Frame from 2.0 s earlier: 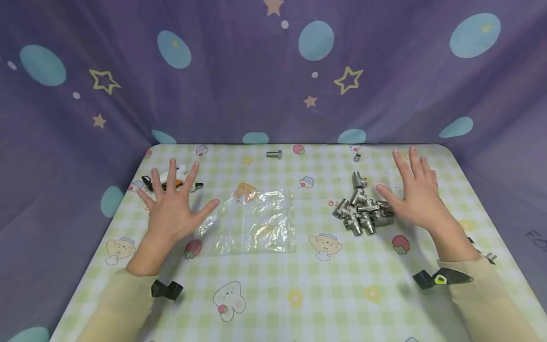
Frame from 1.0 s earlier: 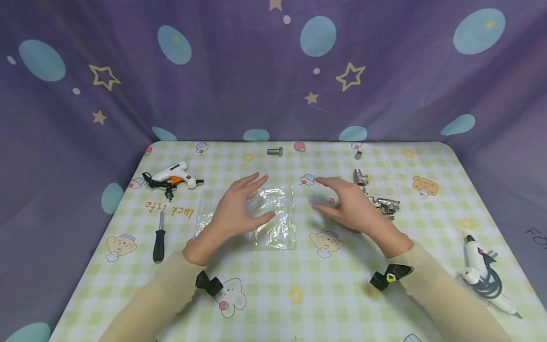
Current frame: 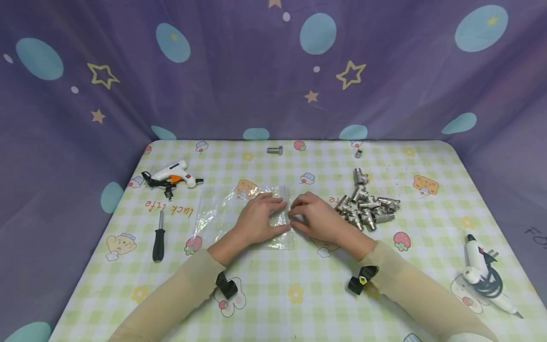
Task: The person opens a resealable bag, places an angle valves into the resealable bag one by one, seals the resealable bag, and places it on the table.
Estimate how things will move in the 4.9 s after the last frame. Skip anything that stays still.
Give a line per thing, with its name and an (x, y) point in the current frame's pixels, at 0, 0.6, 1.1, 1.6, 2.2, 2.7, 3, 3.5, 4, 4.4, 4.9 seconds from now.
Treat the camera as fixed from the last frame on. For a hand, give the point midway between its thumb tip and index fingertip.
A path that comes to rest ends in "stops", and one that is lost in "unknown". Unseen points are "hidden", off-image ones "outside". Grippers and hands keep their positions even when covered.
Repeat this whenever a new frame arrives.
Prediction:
clear resealable plastic bag: (244, 218) (244, 217) (244, 215) (242, 214) (241, 210) (242, 209) (242, 211) (244, 207) (244, 204) (244, 205) (246, 213)
left hand: (282, 215) (284, 218) (283, 219) (277, 219) (271, 216) (270, 217) (271, 217) (273, 214) (261, 209) (263, 212) (273, 210)

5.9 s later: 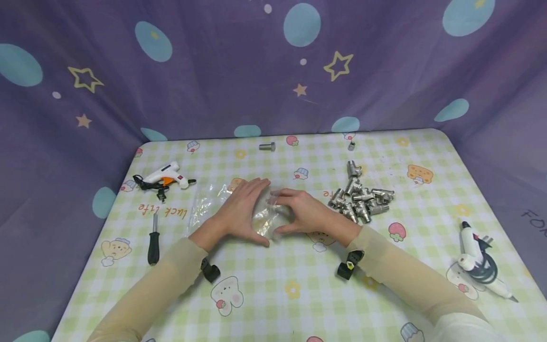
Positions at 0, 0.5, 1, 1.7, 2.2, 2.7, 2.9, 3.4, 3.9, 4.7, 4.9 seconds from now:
silver angle valve: (337, 199) (337, 199) (337, 199) (336, 200) (334, 195) (314, 192) (297, 195) (278, 206) (272, 209) (261, 218) (261, 217)
right hand: (265, 218) (265, 212) (293, 192) (326, 203) (323, 198) (299, 193) (285, 197) (267, 209) (261, 212) (303, 191) (326, 188)

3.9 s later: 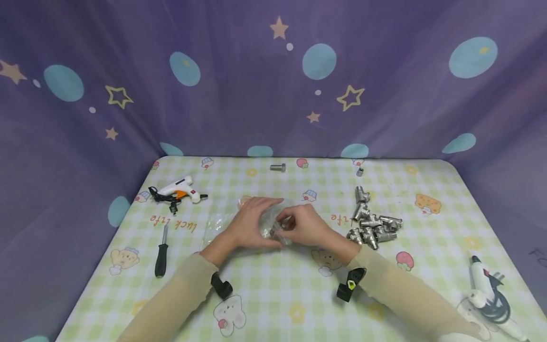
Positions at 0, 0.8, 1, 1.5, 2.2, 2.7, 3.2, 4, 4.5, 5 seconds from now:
silver angle valve: (281, 226) (270, 234) stops
silver angle valve: (362, 212) (362, 214) (362, 214) (362, 216) (362, 213) (358, 213) (358, 208) (328, 201) (300, 213) (288, 223)
right hand: (270, 229) (312, 211) (335, 209) (353, 216) (353, 211) (349, 212) (357, 208) (315, 201) (286, 215) (278, 226)

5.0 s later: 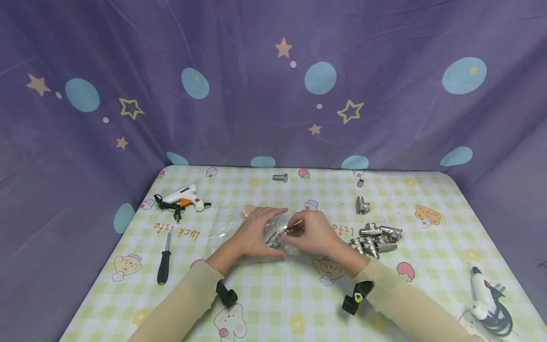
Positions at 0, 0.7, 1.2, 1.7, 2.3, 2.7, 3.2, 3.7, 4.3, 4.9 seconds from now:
silver angle valve: (289, 230) (277, 237) (278, 238) (279, 240) hidden hidden hidden hidden hidden hidden
silver angle valve: (362, 205) (362, 205) (362, 205) (362, 205) (362, 201) (363, 204) (362, 203) (339, 209) (299, 226) (277, 231)
right hand: (279, 234) (273, 239) (281, 234) (306, 214) (346, 201) (351, 204) (350, 205) (328, 210) (291, 232) (275, 231)

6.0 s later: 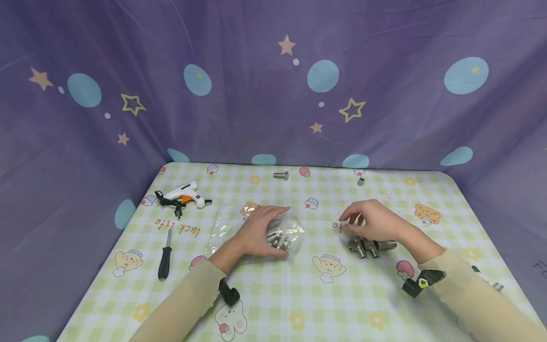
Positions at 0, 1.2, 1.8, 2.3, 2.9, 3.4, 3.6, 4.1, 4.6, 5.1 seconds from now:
silver angle valve: (356, 246) (347, 234) (324, 217) (296, 224) (279, 232) hidden hidden hidden hidden hidden
right hand: (337, 225) (334, 237) (309, 219) (286, 226) (281, 231) (298, 223) (311, 216) (348, 210) (363, 224) (359, 230)

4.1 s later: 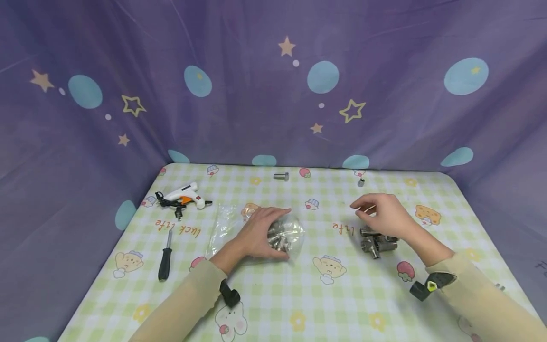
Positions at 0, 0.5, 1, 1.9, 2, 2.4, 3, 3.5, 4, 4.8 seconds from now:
silver angle valve: (369, 232) (370, 229) (370, 228) (345, 211) (339, 211) (312, 216) (289, 225) (278, 232) (276, 234) hidden
right hand: (348, 211) (363, 224) (359, 231) (335, 213) (329, 214) (302, 220) (285, 226) (278, 232) (292, 225) (352, 233)

